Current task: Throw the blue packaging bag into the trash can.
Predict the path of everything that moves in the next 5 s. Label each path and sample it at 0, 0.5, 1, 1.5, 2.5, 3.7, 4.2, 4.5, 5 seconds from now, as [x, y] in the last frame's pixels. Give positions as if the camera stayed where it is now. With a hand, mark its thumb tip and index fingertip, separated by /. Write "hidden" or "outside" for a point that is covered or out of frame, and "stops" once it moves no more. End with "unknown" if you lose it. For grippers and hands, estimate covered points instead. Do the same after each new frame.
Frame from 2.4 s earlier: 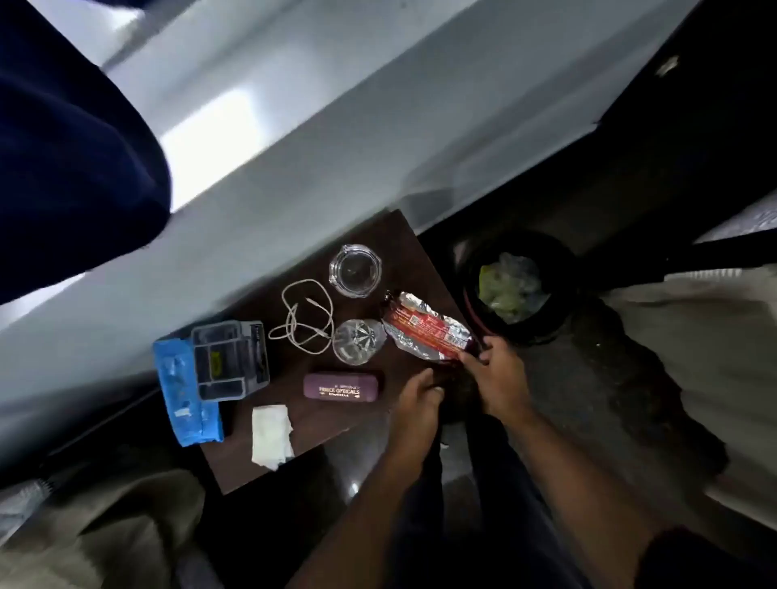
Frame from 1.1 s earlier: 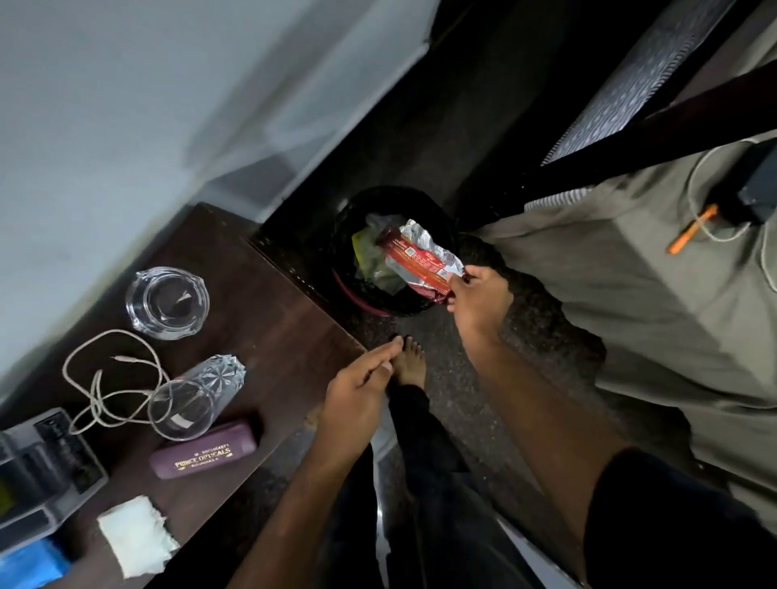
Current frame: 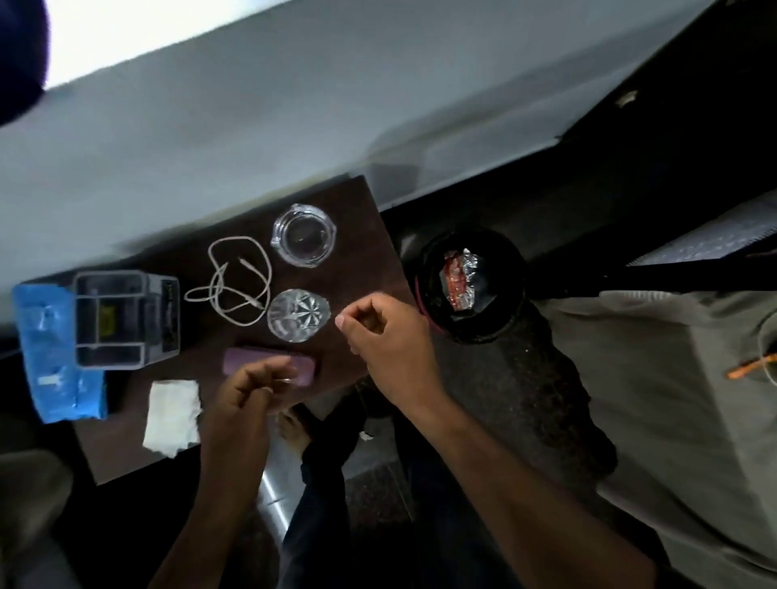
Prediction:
blue packaging bag: [53, 355] [53, 355] [53, 355] [64, 346] [145, 319] [492, 304] [477, 305] stops
left hand: [267, 396]/[290, 368] [113, 471]/[116, 454] [8, 466]/[22, 443] [38, 422]/[52, 400] [94, 414]/[44, 380] [485, 318]/[474, 285] [454, 297]/[455, 281] [392, 321]/[396, 300] [198, 386]/[218, 358]
right hand: [343, 320]/[344, 325] [78, 389]/[69, 385] [24, 435]/[25, 436] [85, 395]/[98, 395] [168, 386]/[154, 386] [525, 314]/[522, 335] [488, 311]/[481, 307] [425, 323]/[414, 317] [220, 359]/[203, 363]

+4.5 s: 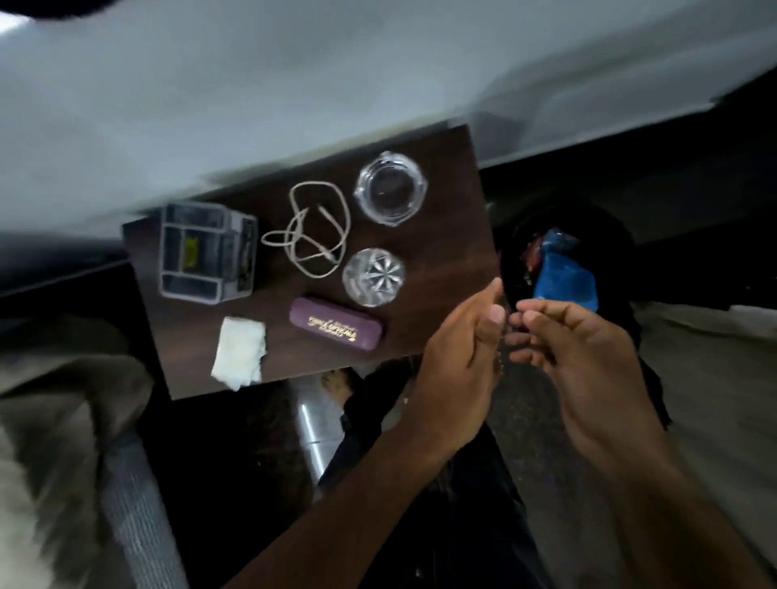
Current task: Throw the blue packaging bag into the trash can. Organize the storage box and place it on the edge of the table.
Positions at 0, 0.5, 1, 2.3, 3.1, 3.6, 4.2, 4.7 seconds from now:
gray divided storage box: [206, 253] [206, 253] [206, 253] [213, 217] [234, 193] [211, 195] [228, 196] [242, 193]
left hand: [491, 306]/[494, 280] [272, 337]/[293, 310] [194, 354]/[178, 327] [155, 266]/[170, 232] [195, 234]/[200, 203] [168, 235]/[176, 211] [187, 238]/[193, 207] [195, 239]/[206, 211]
right hand: [528, 313]/[515, 305] [297, 313]/[280, 315] [179, 298]/[180, 306] [221, 223]/[228, 211] [243, 210]/[237, 206] [229, 212]/[214, 206] [252, 215]/[231, 214] [251, 220]/[254, 203]

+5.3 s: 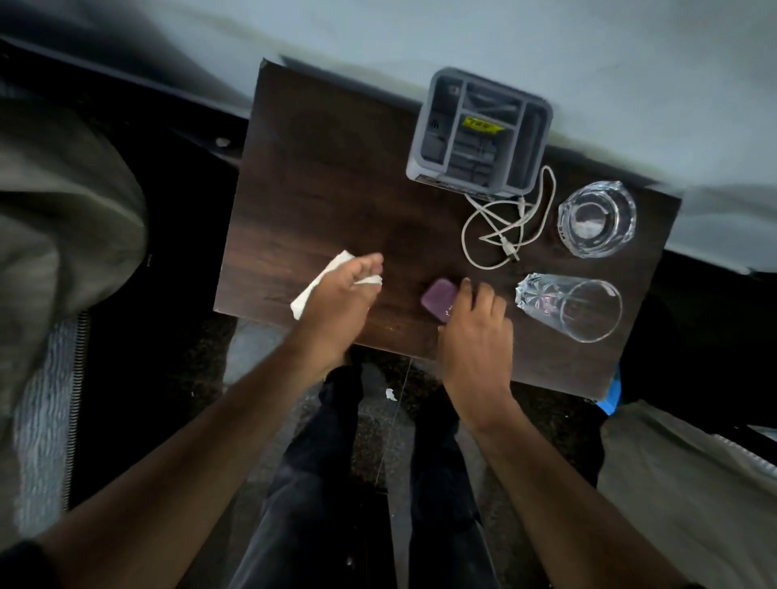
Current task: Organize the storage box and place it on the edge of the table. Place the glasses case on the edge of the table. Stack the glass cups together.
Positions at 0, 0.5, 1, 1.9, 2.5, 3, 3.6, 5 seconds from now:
purple glasses case: [442, 300] [380, 235] [285, 97] [331, 121] stops
tall clear drinking glass: [569, 306] [569, 306] [569, 306] [569, 306] [569, 306] [577, 308] [607, 257] [658, 218]
short wide glass cup: [596, 219] [596, 219] [596, 219] [596, 219] [594, 215] [589, 210] [612, 223] [612, 223]
left hand: [371, 294]/[378, 261] [357, 267]/[341, 212] [262, 162]/[253, 114] [363, 225]/[376, 178] [615, 358]/[616, 257] [585, 338]/[609, 271] [628, 298]/[642, 223] [641, 285]/[656, 196]
right hand: [450, 330]/[472, 288] [361, 260]/[394, 219] [296, 132]/[309, 76] [440, 236]/[448, 204] [581, 254]/[642, 194] [572, 246]/[650, 178] [630, 282]/[685, 250] [582, 331]/[601, 309]

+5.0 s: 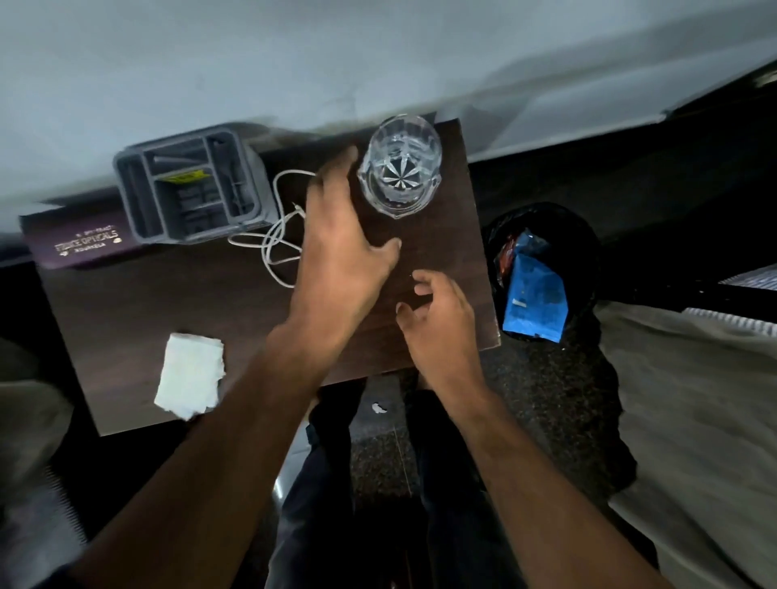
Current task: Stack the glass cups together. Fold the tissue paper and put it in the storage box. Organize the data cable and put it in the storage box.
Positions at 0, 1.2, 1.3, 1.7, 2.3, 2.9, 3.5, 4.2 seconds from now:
white tissue paper: [191, 375] [190, 374] [192, 379] [157, 357] [146, 184] [109, 197] [123, 200] [123, 200]
white data cable: [277, 233] [277, 233] [277, 233] [277, 233] hidden hidden [278, 237] [276, 256]
left hand: [396, 244]/[350, 159] [156, 409]/[149, 382] [148, 403]/[144, 376] [114, 381]/[116, 361] [74, 188]/[108, 192] [51, 190]/[90, 200] [188, 299]/[204, 277] [258, 282]/[256, 265]
right hand: [398, 304]/[414, 271] [177, 371]/[198, 336] [177, 364]/[195, 343] [153, 357]/[144, 328] [123, 185]/[139, 158] [100, 176]/[109, 179] [244, 249]/[281, 242] [281, 307]/[277, 308]

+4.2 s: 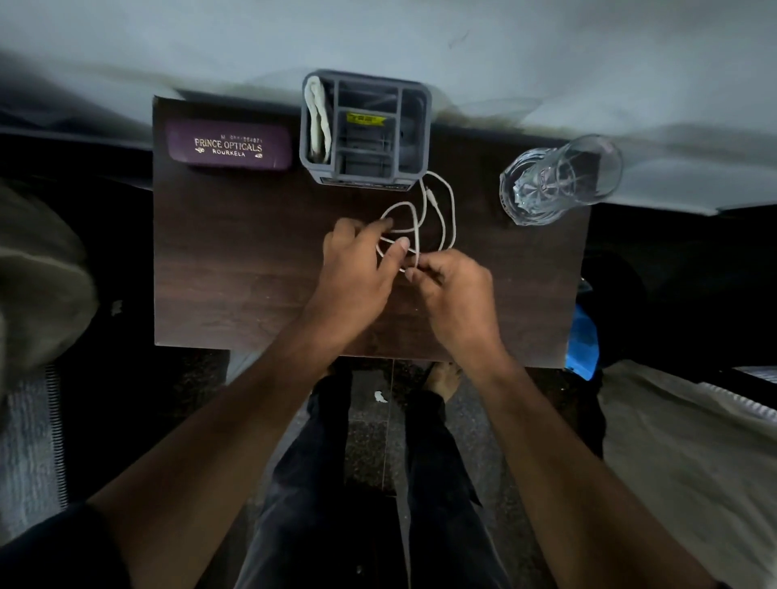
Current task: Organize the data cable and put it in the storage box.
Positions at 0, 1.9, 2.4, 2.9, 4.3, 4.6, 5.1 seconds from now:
white data cable: [419, 222] [376, 245] [352, 256] [345, 264] [386, 302] [377, 307] [388, 245]
left hand: [404, 241]/[392, 224] [401, 246]/[384, 231] [376, 235]/[374, 236] [365, 251]/[356, 250] [404, 300]/[410, 276] [404, 291]/[410, 278] [395, 258]/[403, 227]
right hand: [411, 271]/[405, 271] [396, 259]/[391, 279] [392, 284]/[400, 278] [420, 282]/[412, 273] [383, 232]/[371, 219] [387, 254]/[370, 235] [405, 209]/[400, 215]

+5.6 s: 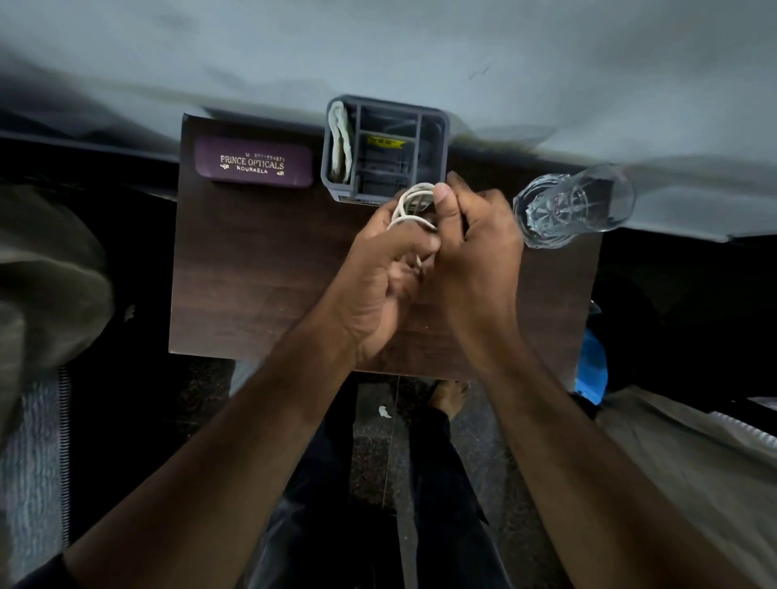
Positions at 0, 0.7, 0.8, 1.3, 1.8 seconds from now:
white data cable: [415, 214] [432, 167] [447, 167] [434, 157] [436, 143]
left hand: [444, 243]/[443, 213] [415, 130]/[468, 139] [423, 125]/[458, 135] [404, 171]/[398, 148] [411, 172]/[413, 148]
right hand: [445, 189]/[437, 186] [442, 150]/[433, 143] [446, 146]/[447, 135] [446, 137]/[449, 125] [431, 124]/[447, 110]

